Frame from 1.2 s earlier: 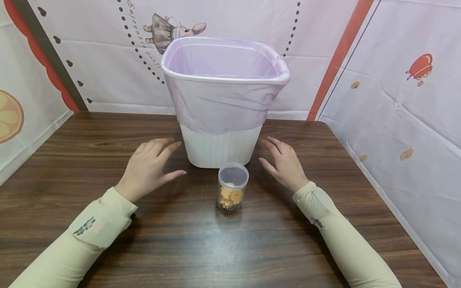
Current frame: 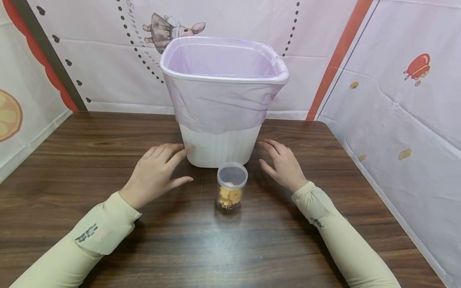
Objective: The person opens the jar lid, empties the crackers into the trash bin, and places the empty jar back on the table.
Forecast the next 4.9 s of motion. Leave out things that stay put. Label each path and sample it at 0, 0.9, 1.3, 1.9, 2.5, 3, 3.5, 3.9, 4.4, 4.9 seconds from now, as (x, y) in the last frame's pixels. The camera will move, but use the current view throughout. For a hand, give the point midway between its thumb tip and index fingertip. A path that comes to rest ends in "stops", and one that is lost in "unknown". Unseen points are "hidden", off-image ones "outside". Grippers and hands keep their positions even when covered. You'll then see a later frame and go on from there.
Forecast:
left hand: (187, 164) (199, 177) (206, 181) (212, 185) (214, 183) (216, 184) (217, 186) stops
right hand: (257, 151) (257, 151) (257, 150) (257, 146) (255, 148) (244, 156) (236, 165) (231, 172) (228, 173) (227, 172)

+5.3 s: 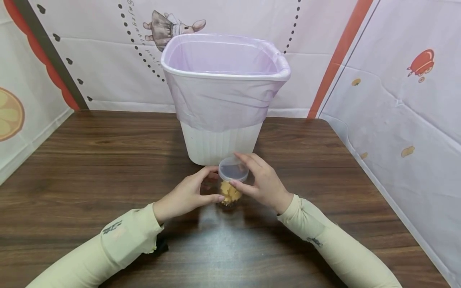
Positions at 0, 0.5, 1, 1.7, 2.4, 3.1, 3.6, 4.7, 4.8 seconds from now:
clear plastic jar of crackers: (230, 190) (226, 190) (224, 191) (223, 190) (219, 188) stops

